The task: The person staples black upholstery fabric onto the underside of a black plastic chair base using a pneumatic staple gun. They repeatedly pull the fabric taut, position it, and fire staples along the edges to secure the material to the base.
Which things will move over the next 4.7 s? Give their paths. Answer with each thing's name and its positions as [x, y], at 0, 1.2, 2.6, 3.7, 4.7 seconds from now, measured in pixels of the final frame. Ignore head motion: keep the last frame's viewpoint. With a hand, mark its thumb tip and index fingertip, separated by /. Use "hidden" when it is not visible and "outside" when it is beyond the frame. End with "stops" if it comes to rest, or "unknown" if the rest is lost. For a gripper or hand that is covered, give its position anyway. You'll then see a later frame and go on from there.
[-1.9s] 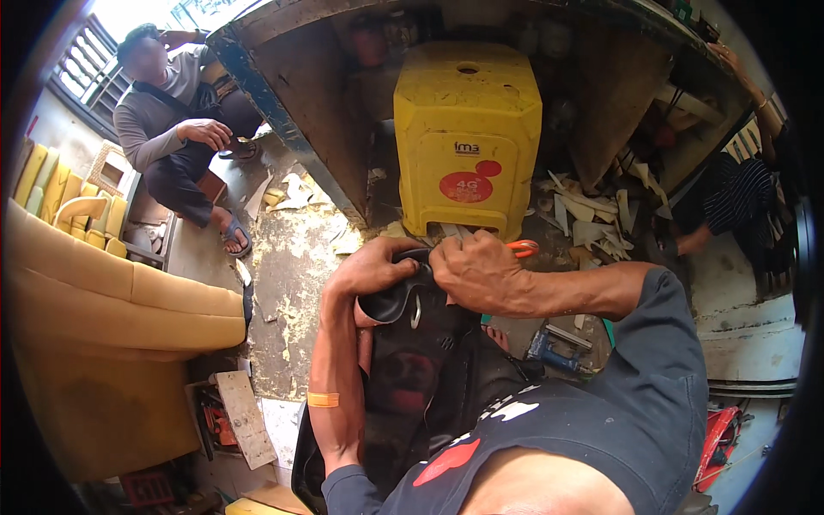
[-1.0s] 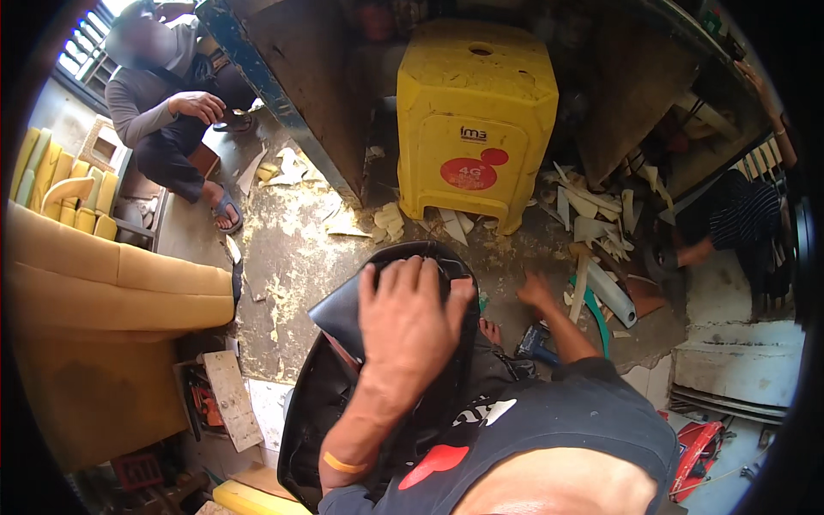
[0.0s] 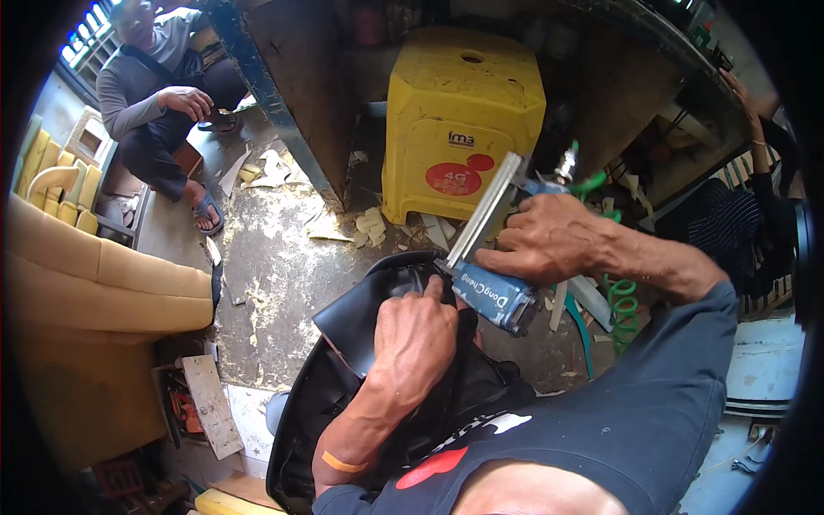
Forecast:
blue pneumatic staple gun with green hose: [500, 257] [451, 269] [538, 325] [494, 343] [486, 328]
left hand: [439, 323]/[434, 319] [438, 328]/[432, 319] [446, 330]/[436, 335] [450, 336]/[443, 330] [450, 339]/[444, 323]
right hand: [511, 265]/[493, 251] [495, 255]/[479, 245] [474, 301]/[461, 286] [517, 349]/[500, 326] [513, 333]/[504, 314]

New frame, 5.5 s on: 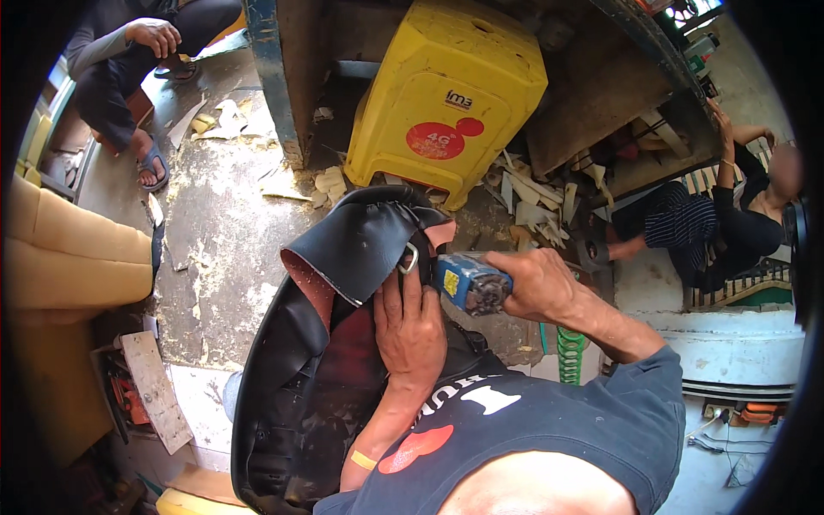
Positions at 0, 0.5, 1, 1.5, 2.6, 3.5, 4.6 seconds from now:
black plastic seat base with black vinyl cover: [335, 358] [334, 360] [338, 361] [338, 363] [337, 367] [340, 358] [270, 321]
blue pneumatic staple gun with green hose: [476, 282] [489, 266] [485, 314] [462, 313] [475, 344] [502, 287] hidden
left hand: [432, 303]/[426, 293] [438, 337]/[438, 310] [433, 345]/[429, 304] [437, 342]/[426, 314] [426, 359]/[427, 351] [401, 381]/[402, 373] [237, 380]/[208, 370]
right hand: [502, 290]/[488, 266] [506, 285]/[493, 261] [507, 323]/[486, 296] [493, 322]/[490, 306] [503, 357]/[489, 329] [497, 311]/[503, 281] [278, 173]/[273, 149]

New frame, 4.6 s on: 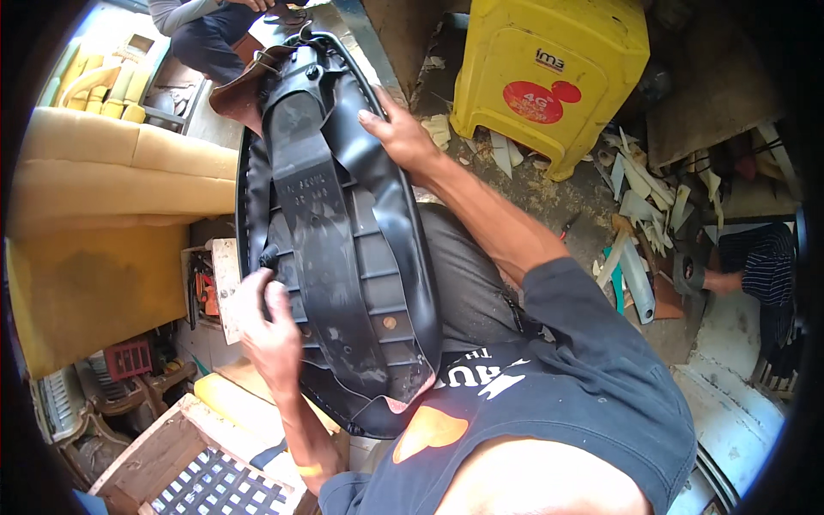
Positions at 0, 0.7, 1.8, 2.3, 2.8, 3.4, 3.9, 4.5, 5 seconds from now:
black plastic seat base with black vinyl cover: [328, 245] [353, 254] [333, 254] [352, 214] [321, 217] [327, 237] [320, 228] stops
blue pneumatic staple gun with green hose: hidden hidden hidden hidden hidden [559, 229] [444, 255] [445, 264] [463, 280]
left hand: [282, 287]/[263, 274] [328, 329]/[334, 309] [314, 313]/[343, 305] [432, 233]/[432, 250] [418, 242]/[420, 257] [428, 236]/[425, 245] [426, 242]/[421, 248] [423, 245]/[423, 249] [425, 271]/[418, 266]
right hand: [358, 116]/[360, 94] [284, 87]/[290, 72] [255, 137]/[259, 116] [363, 114]/[346, 97] [519, 240]/[528, 221] [562, 244]/[566, 245] [485, 268]/[473, 240] [485, 273]/[473, 247] [496, 291]/[470, 258]

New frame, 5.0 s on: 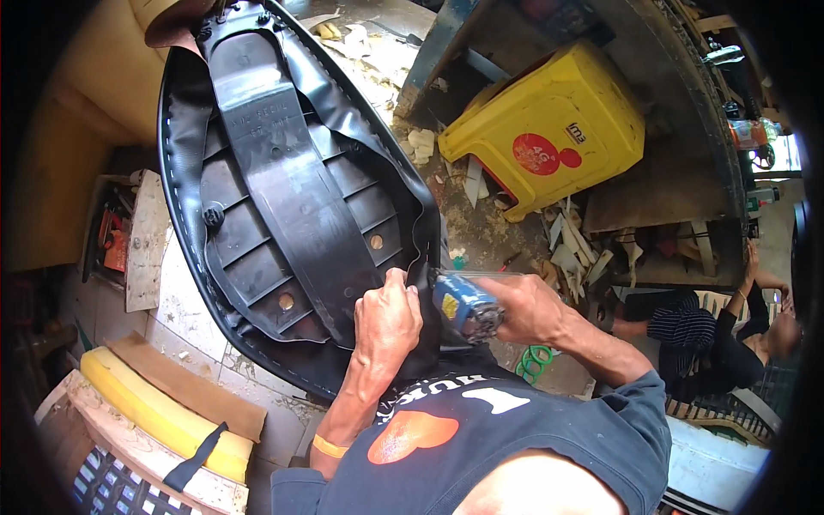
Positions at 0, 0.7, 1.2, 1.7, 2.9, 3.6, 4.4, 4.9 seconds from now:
black plastic seat base with black vinyl cover: [299, 203] [294, 189] [310, 165] [283, 169] [300, 198] [312, 192] stops
blue pneumatic staple gun with green hose: [470, 304] [501, 227] [539, 261] [539, 261] [509, 179] [444, 171] [447, 214] [485, 188]
left hand: [413, 287]/[402, 280] [439, 226]/[412, 223] [468, 230]/[444, 257] [468, 275]/[449, 292] [422, 215]/[413, 221] [419, 214]/[414, 214] [415, 219]/[411, 212] [430, 225]/[414, 229]
right hand: [487, 318]/[471, 283] [485, 254]/[491, 247] [404, 147]/[368, 140] [405, 223]/[375, 223] [510, 205]/[499, 184] [477, 184]/[487, 172] [486, 217]/[483, 205] [508, 213]/[509, 202]

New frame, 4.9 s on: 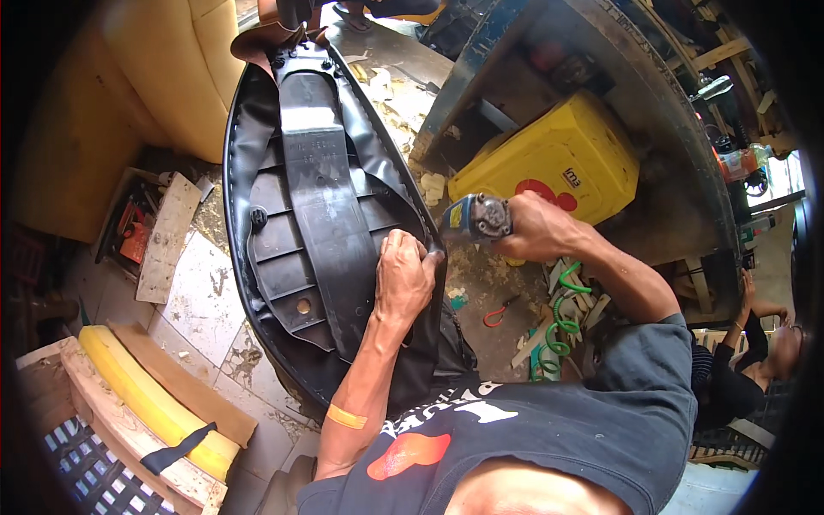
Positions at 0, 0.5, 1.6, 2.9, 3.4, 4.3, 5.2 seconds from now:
black plastic seat base with black vinyl cover: [328, 216] [332, 216] [322, 224] [327, 217] [338, 242] [433, 285] [425, 297]
blue pneumatic staple gun with green hose: [482, 218] [450, 247] [460, 259] [490, 295] [519, 352] stops
left hand: [434, 254]/[420, 256] [424, 257]/[420, 252] [418, 259]/[407, 255] [416, 283]/[406, 272] [265, 338]/[246, 305] [479, 367]/[513, 346] [479, 349]/[522, 322]
right hand: [502, 242]/[504, 235] [483, 253]/[477, 244] [480, 278]/[473, 264] [475, 318]/[479, 300] [466, 283]/[467, 264] [474, 252]/[451, 171] [425, 241]/[399, 179]

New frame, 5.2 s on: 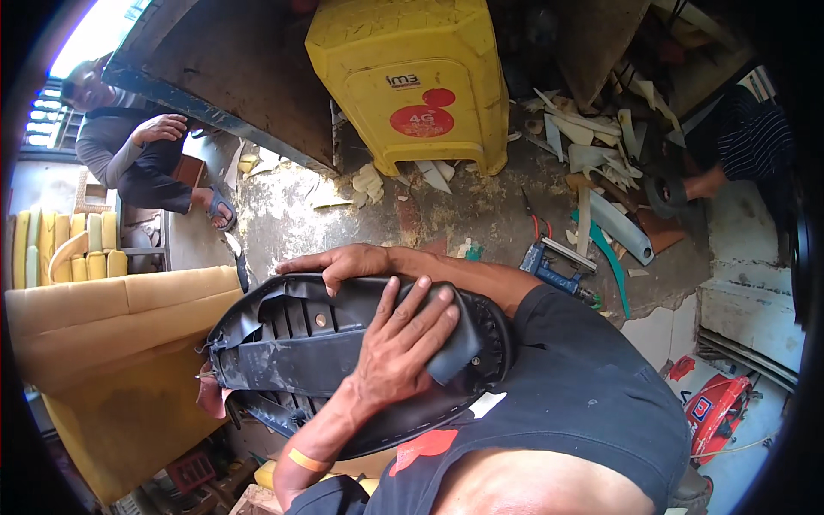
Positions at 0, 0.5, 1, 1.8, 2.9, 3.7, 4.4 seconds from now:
black plastic seat base with black vinyl cover: [341, 358] [345, 356] [321, 369] [303, 344] [302, 344] [312, 346] [313, 343]
blue pneumatic staple gun with green hose: [556, 268] [556, 268] [556, 268] [508, 297] [489, 359] [488, 360] [484, 352]
left hand: [438, 353]/[455, 304] [406, 383]/[443, 356] [412, 379]/[435, 357] [441, 394]/[447, 386] [439, 382]/[440, 381] [449, 386]/[453, 376] [453, 391]/[456, 381]
right hand: [331, 296]/[278, 275] [344, 301]/[296, 292] [491, 280]/[464, 253] [523, 325]/[496, 303] [509, 353]/[481, 349] [512, 356]/[486, 346] [503, 350]/[480, 341]

